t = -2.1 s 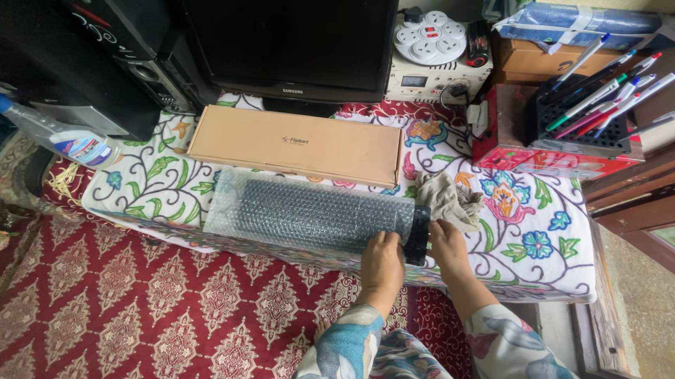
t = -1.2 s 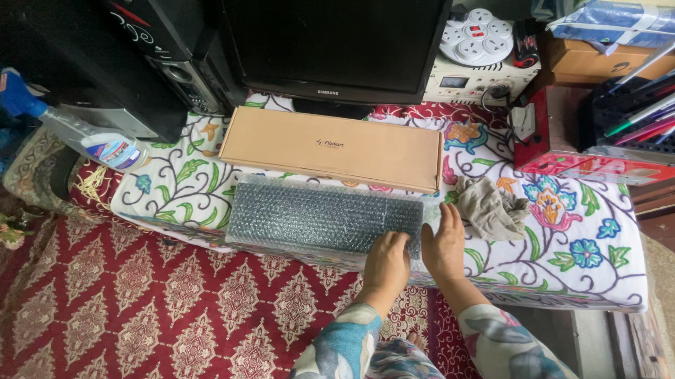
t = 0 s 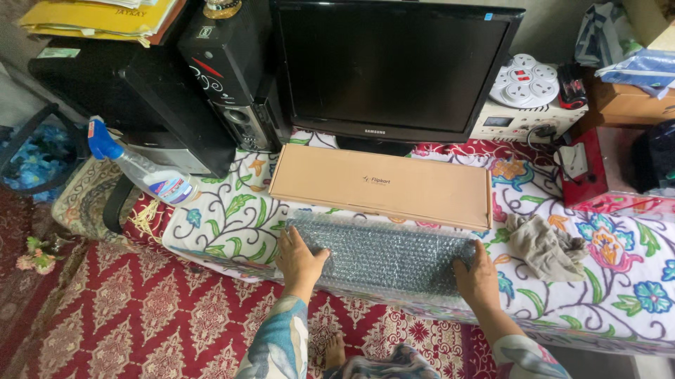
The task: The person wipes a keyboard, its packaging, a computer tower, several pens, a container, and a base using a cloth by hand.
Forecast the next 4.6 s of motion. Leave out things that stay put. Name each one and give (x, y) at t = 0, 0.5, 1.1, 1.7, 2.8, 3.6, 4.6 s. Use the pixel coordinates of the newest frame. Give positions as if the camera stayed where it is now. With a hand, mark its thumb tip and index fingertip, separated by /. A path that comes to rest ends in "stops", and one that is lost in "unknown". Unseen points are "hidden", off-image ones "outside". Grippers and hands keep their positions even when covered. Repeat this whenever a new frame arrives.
black keyboard in bubble wrap: (382, 256) (380, 255) (370, 215) (376, 179) (375, 162) (385, 163) (380, 172)
left hand: (327, 251)/(290, 226) (309, 240)/(285, 227) (295, 202)/(275, 191) (308, 170)/(287, 158) (394, 192)/(385, 161) (458, 209)/(442, 176) (366, 205)/(341, 183)
right hand: (457, 262)/(479, 241) (468, 257)/(487, 243) (466, 221)/(488, 206) (464, 181)/(478, 168) (496, 225)/(516, 208) (477, 222)/(495, 200) (471, 208)/(485, 190)

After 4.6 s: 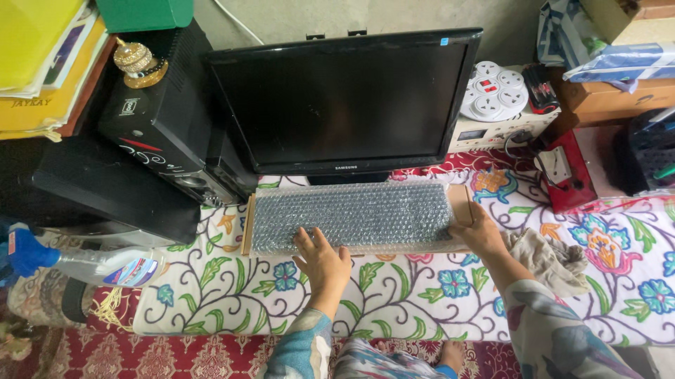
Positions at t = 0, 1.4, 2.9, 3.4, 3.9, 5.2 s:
black perforated pen holder: (649, 156) (670, 169) (525, 250) (529, 253) (534, 251) (534, 251)
white pen with green cap: hidden outside (523, 278) (549, 296) (531, 279) (424, 271)
light blue pen: hidden outside (547, 230) hidden hidden hidden
pen with red cap: hidden outside (572, 231) hidden hidden hidden
left hand: (343, 249)/(313, 229) (628, 207)/(598, 171) (500, 291)/(477, 259) (519, 285)/(511, 271) (518, 275)/(508, 268) (434, 273)/(435, 273)
right hand: (452, 230)/(463, 207) outside (559, 289)/(574, 264) (563, 278)/(562, 268) (546, 278)/(542, 261) (449, 267)/(442, 253)

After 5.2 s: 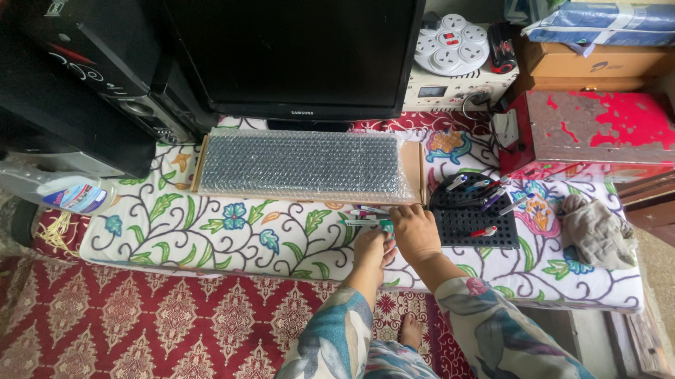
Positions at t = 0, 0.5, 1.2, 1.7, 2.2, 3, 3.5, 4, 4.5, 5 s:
red and white pen: (483, 233) (483, 233) (466, 218) (377, 213) (382, 230) (389, 256) stops
left hand: (386, 231)/(387, 231) (430, 228)/(429, 222) (447, 231)/(448, 202) (389, 243)/(381, 226) (401, 233)/(397, 223) (454, 207)/(452, 180) (460, 206)/(459, 183) (409, 232)/(394, 209) (388, 235)/(380, 220) (446, 230)/(441, 210)
right hand: (398, 223)/(393, 210) (455, 244)/(455, 240) (468, 240)/(460, 221) (396, 232)/(390, 221) (420, 230)/(411, 216) (460, 221)/(459, 195) (469, 223)/(465, 200) (435, 226)/(423, 206) (400, 229)/(394, 220) (469, 233)/(458, 218)

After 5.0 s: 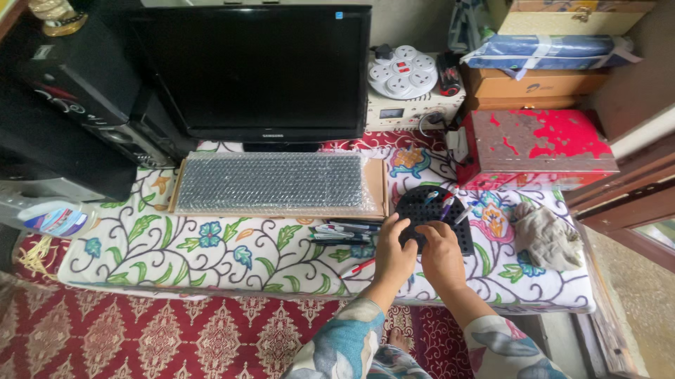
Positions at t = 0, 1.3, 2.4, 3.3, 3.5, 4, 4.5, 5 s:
light blue pen: (429, 199) (429, 199) (429, 199) (422, 188) (390, 199) (328, 231) (328, 234) (332, 241)
pen with red cap: (447, 200) (447, 200) (447, 200) (445, 191) (412, 196) (345, 222) (346, 225) (349, 231)
left hand: (410, 241)/(404, 222) (439, 243)/(434, 213) (390, 239)/(384, 223) (434, 224)/(427, 193) (409, 231)/(395, 202) (351, 243)/(341, 231) (353, 251)/(342, 235) (422, 252)/(414, 228)
right hand: (430, 242)/(418, 228) (444, 245)/(444, 215) (410, 237)/(400, 223) (444, 223)/(438, 194) (422, 223)/(410, 202) (364, 243)/(356, 233) (367, 256)/(357, 238) (453, 250)/(448, 229)

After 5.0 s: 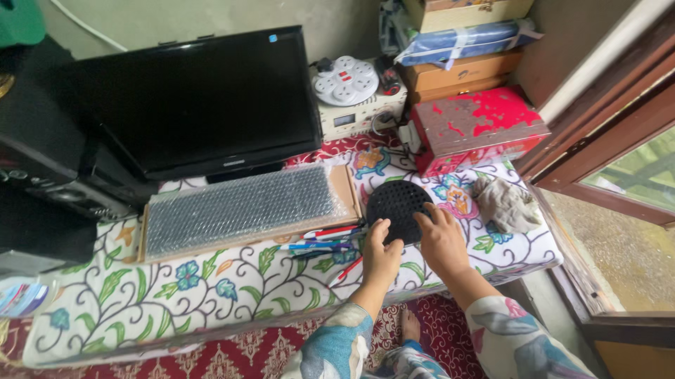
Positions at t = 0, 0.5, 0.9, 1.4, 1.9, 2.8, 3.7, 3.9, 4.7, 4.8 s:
beige cleaning cloth: (507, 203) (519, 168) (498, 108) (501, 91) (478, 86) (442, 94) (489, 80) (464, 98) (420, 125) (427, 137)
left hand: (398, 240)/(387, 220) (441, 184)/(433, 165) (432, 161)/(414, 138) (436, 159)/(413, 135) (436, 160)/(414, 136) (436, 155)/(416, 134) (435, 158)/(413, 135) (425, 152)/(412, 142) (393, 155)/(389, 146) (394, 155)/(390, 145)
right hand: (426, 232)/(417, 213) (521, 187)/(517, 174) (474, 127)/(477, 111) (495, 105)/(496, 96) (481, 99)/(482, 90) (432, 108)/(431, 99) (491, 101)/(486, 86) (463, 120)/(462, 100) (404, 147)/(402, 141) (416, 164)/(406, 146)

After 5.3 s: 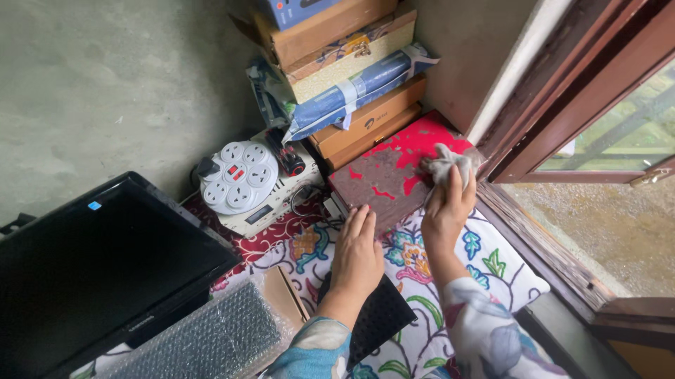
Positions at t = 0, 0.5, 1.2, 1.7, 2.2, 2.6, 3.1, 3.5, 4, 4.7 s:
beige cleaning cloth: (450, 165) (491, 182) (477, 188) (482, 174) (460, 194) (407, 230) (452, 177) (421, 177) (364, 183) (397, 132)
left hand: (377, 242)/(370, 212) (376, 248)/(376, 216) (371, 242)/(376, 216) (371, 237)/(375, 213) (375, 239)/(376, 214) (373, 236)/(375, 212) (374, 234)/(378, 212) (377, 236)/(374, 211) (375, 229)/(346, 198) (384, 232)/(351, 203)
right hand: (441, 189)/(453, 170) (471, 191)/(478, 170) (460, 195)/(462, 182) (462, 190)/(469, 170) (447, 198)/(453, 187) (395, 235)/(395, 225) (444, 205)/(454, 179) (429, 195)/(426, 182) (381, 203)/(373, 190) (405, 144)/(400, 132)

